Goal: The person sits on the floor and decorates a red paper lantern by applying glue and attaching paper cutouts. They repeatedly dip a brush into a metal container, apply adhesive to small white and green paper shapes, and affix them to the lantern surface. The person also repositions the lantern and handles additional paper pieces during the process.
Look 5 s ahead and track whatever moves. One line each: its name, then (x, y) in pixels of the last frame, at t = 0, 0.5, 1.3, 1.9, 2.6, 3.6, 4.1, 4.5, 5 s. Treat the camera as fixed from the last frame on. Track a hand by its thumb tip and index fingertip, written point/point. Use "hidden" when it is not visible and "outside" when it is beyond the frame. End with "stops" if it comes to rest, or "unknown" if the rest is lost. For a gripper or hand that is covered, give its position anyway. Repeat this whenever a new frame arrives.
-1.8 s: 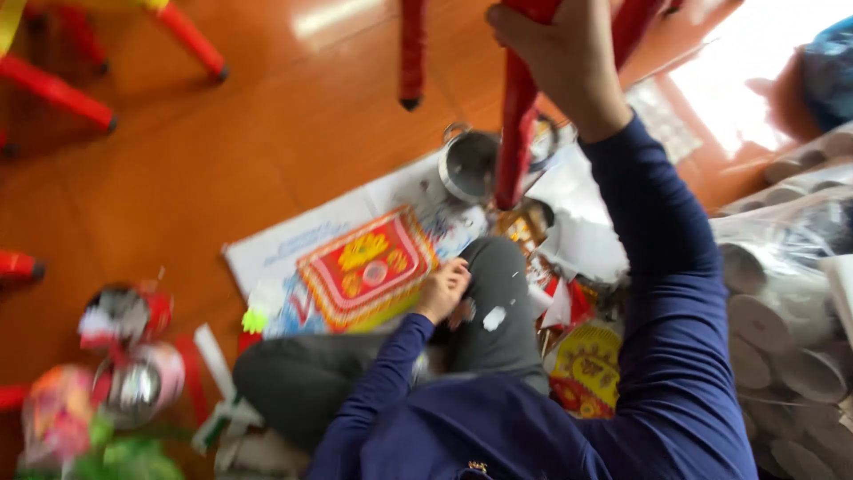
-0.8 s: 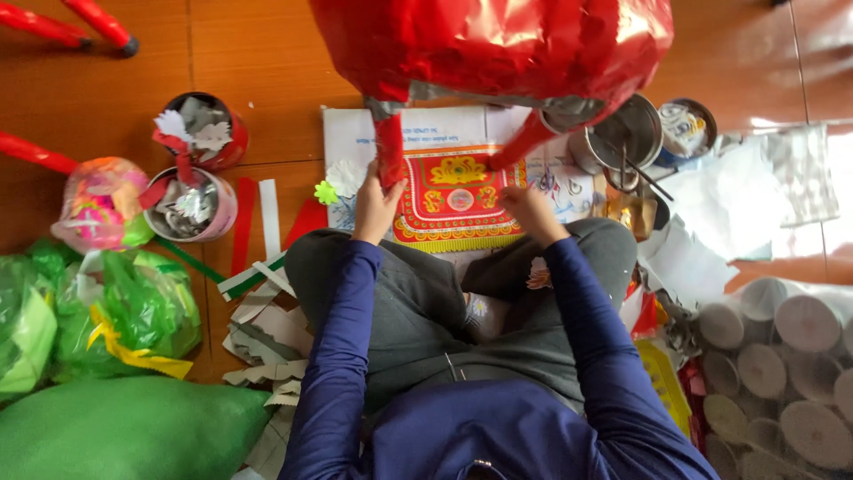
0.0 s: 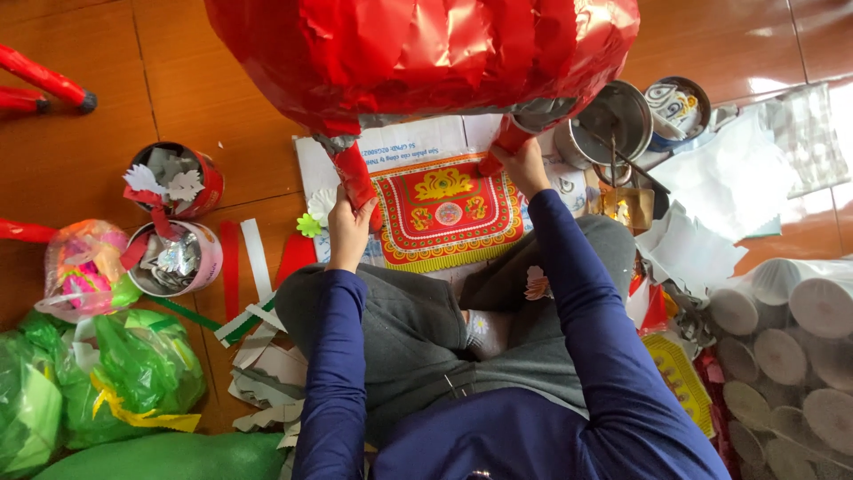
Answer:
red paper horse lantern: (426, 53) (430, 46) (440, 24) (440, 12) (413, 38) (439, 21) (445, 17) (457, 19) (444, 17)
glue brush with dark stick handle: (613, 157) (613, 157) (643, 147) (651, 42) outside (555, 150) (618, 96) (382, 134) (642, 87)
left hand: (376, 195)/(357, 182) (379, 188)/(359, 177) (389, 197)/(359, 173) (392, 205)/(369, 185) (392, 203)/(375, 188) (395, 204)/(367, 191) (391, 204)/(361, 186) stops
right hand: (490, 147)/(506, 130) (497, 143)/(515, 126) (610, 172)/(612, 169) (643, 131)/(631, 106) (415, 38)/outside (536, 173)/(545, 144) (591, 146)/(598, 128) (400, 167)/(397, 157) (605, 153)/(604, 129)

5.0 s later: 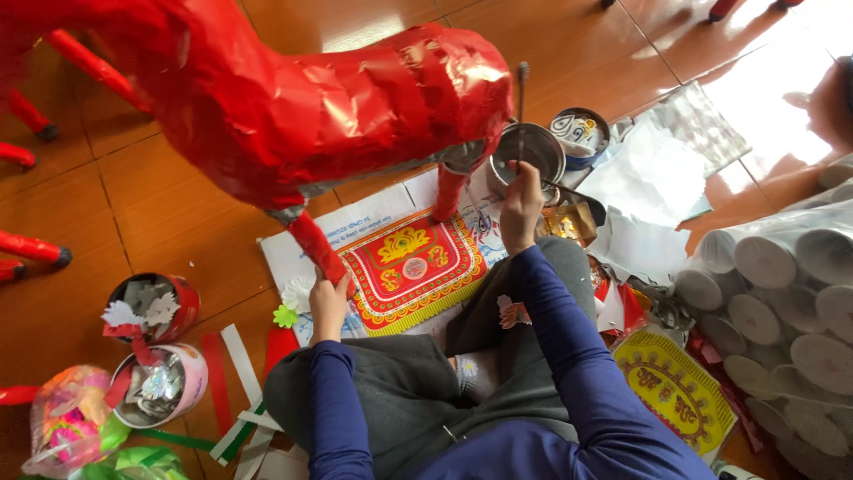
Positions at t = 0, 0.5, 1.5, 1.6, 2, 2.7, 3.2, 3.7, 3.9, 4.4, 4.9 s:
red paper horse lantern: (333, 113) (329, 125) (324, 142) stops
glue brush with dark stick handle: (520, 123) (548, 163) (479, 284) (471, 298) (430, 250) (421, 270) (530, 187) (521, 199) stops
long white paper streamer: (243, 364) (243, 364) (243, 364) (243, 364) (243, 364) (243, 364) (243, 364) (243, 364) (230, 348) (190, 373) (255, 339)
left hand: (351, 275)/(320, 265) (359, 278)/(331, 264) (398, 326)/(392, 313) (398, 325)/(393, 314) (397, 324)/(392, 311) (398, 318)/(394, 308) (337, 310)/(334, 306) (226, 382)/(222, 364) (231, 353)/(223, 338) (150, 363)/(141, 359) (217, 327)/(213, 313)
right hand: (515, 180)/(506, 162) (550, 184)/(547, 183) (463, 293)/(460, 297) (478, 292)/(469, 299) (455, 265)/(444, 259) (451, 277)/(437, 272) (543, 200)/(536, 182) (426, 300)/(416, 292) (414, 319)/(401, 308) (399, 339)/(384, 329) (225, 309)/(215, 305)

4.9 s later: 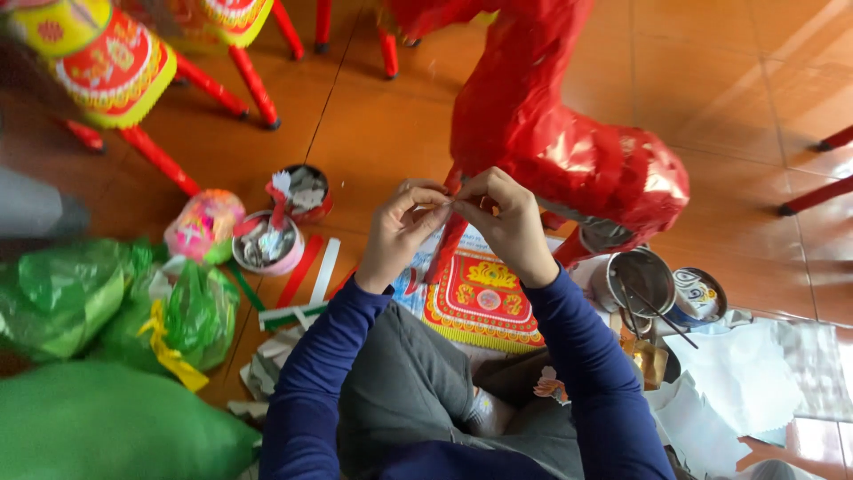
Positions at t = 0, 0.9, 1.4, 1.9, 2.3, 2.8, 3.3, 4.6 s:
glue brush with dark stick handle: (626, 304) (626, 304) (626, 304) (626, 304) (626, 304) (630, 291) (622, 295) (549, 323)
long white paper streamer: (433, 240) (494, 47) (495, 53) (460, 118) stops
colorful dragon-head paper cutout: (552, 388) (552, 388) (552, 388) (552, 388) (552, 388) (559, 387) (555, 381) (531, 283)
left hand: (446, 211)/(447, 202) outside outside (476, 134)/(459, 123) (478, 265)/(476, 259) (550, 407)/(564, 395) (553, 379)/(556, 376) (522, 304)/(532, 269)
right hand: (454, 204)/(457, 197) outside unknown

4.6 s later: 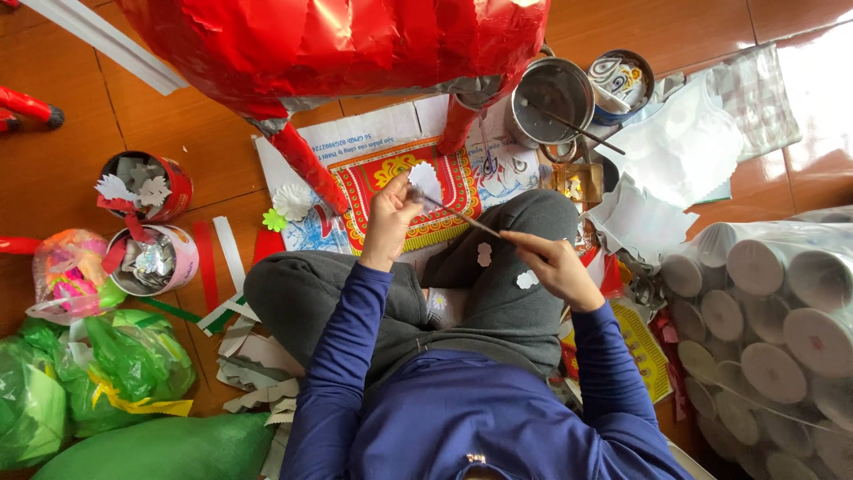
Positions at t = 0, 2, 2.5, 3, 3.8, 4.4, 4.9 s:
red paper horse lantern: (353, 47) (353, 47) (353, 47) (353, 47) (358, 25) (349, 13) (362, 29)
glue brush with dark stick handle: (460, 216) hidden hidden (579, 104) (543, 126) (564, 78) outside
thin dark glue stick: (577, 129) hidden hidden hidden (553, 123) (569, 78) outside

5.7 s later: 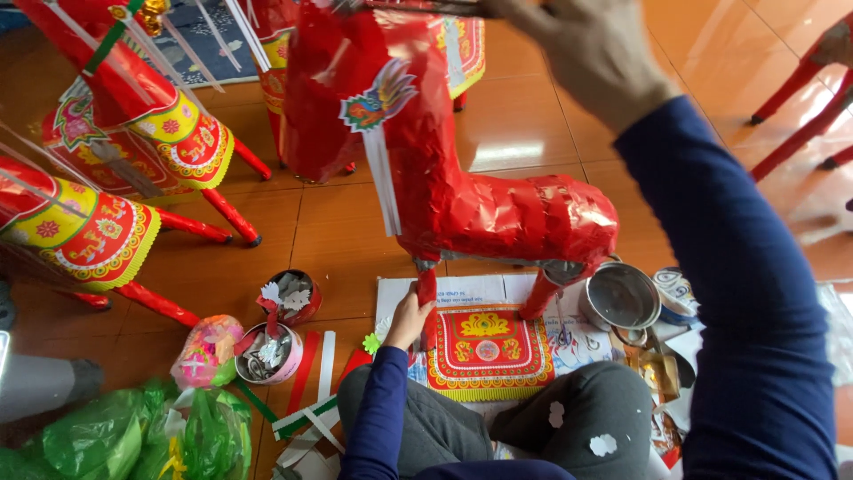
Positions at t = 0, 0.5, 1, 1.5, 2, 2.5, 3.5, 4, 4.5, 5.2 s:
red paper horse lantern: (500, 216) (499, 214) (491, 217) (497, 216) (494, 220) (491, 218) (507, 230) stops
glue brush with dark stick handle: (426, 8) (493, 52) (502, 98) (514, 162) (518, 154) (512, 191) (657, 262) (609, 319) (626, 334) (626, 334)
thin dark glue stick: (429, 4) (497, 50) (505, 96) (517, 160) (521, 152) (514, 188) (662, 264) (612, 318) (628, 332) (628, 332)
left hand: (435, 300)/(427, 289) (435, 299)/(428, 288) (438, 302)/(420, 282) (440, 301)/(424, 290) (438, 303)/(424, 289) (437, 303)/(418, 284) (442, 309)/(430, 292) (297, 388)/(287, 381) (287, 474)/(292, 479) outside
right hand: (560, 20)/outside (552, 110)/(541, 70) (538, 161)/(527, 129) (543, 207)/(529, 178) (546, 208)/(539, 178) (542, 218)/(527, 201) (646, 314)/(653, 299) (631, 331)/(627, 316) (559, 335)/(560, 337) (524, 353)/(521, 344)

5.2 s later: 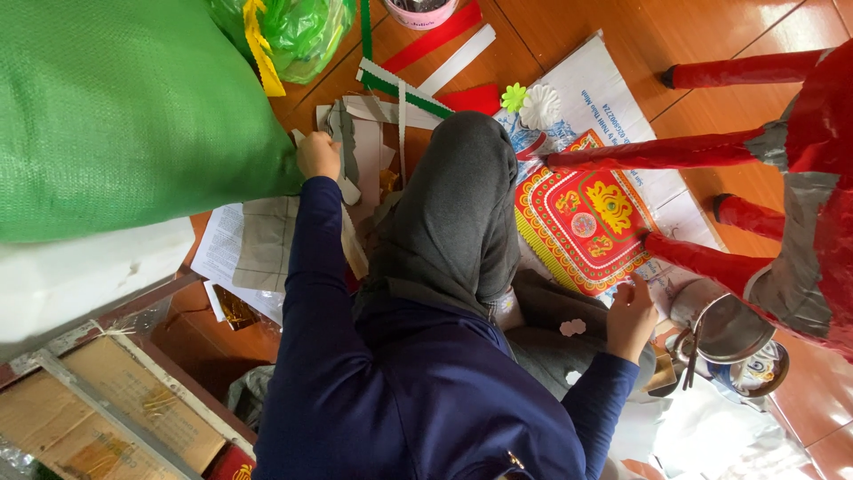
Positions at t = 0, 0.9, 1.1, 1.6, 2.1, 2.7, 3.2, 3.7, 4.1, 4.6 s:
grey scalloped paper cutout: (341, 149) (495, 170) (566, 214) (610, 225) (592, 220) (598, 218) (601, 220) (596, 220) (594, 224) (610, 220)
stack of grey scalloped paper cutouts: (344, 153) (494, 173) (569, 206) (576, 186) (537, 167) (381, 139) stops
left hand: (336, 143)/(331, 147) (495, 179)/(476, 174) (570, 227)/(556, 220) (573, 224)/(578, 181) (551, 174)/(540, 170) (535, 178)/(547, 163) (586, 215)/(613, 209) (571, 221)/(608, 208) (578, 217)/(609, 206) (574, 193)/(581, 188)
right hand: (629, 281)/(635, 271) (541, 239)/(541, 220) (557, 227)/(543, 228) (586, 237)/(585, 231) (558, 222)/(561, 226) (578, 226)/(593, 223) (578, 229)/(589, 228) (545, 247)/(562, 229) (526, 248)/(546, 231) (523, 222)/(528, 214)

